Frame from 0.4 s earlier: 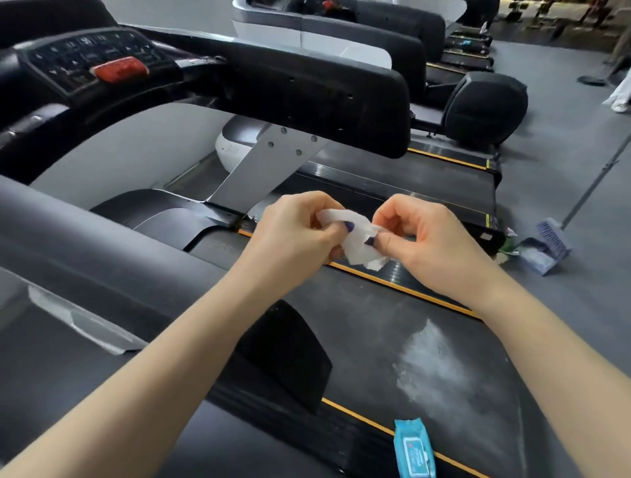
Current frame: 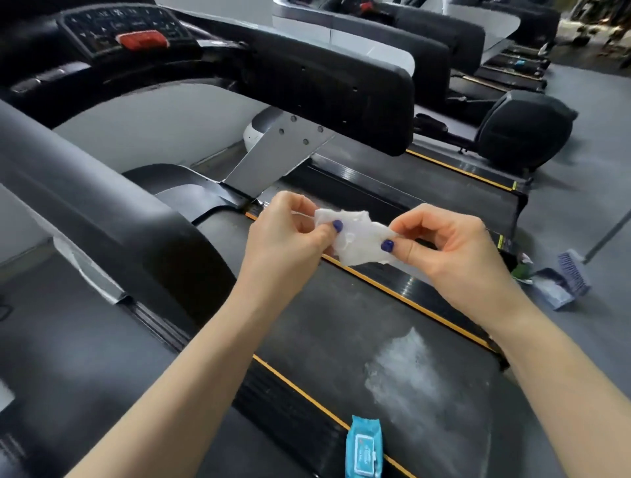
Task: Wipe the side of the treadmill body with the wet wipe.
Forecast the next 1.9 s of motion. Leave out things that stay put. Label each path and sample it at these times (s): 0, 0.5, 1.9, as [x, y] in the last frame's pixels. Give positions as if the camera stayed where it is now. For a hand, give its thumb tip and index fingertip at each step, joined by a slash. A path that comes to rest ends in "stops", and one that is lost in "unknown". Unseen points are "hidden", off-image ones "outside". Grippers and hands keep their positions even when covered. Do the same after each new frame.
white wet wipe: [357, 238] [518, 438] outside
left hand: [334, 221]/[318, 214] [473, 461]/[495, 422] outside
right hand: [378, 243]/[385, 240] [526, 425]/[551, 430] outside

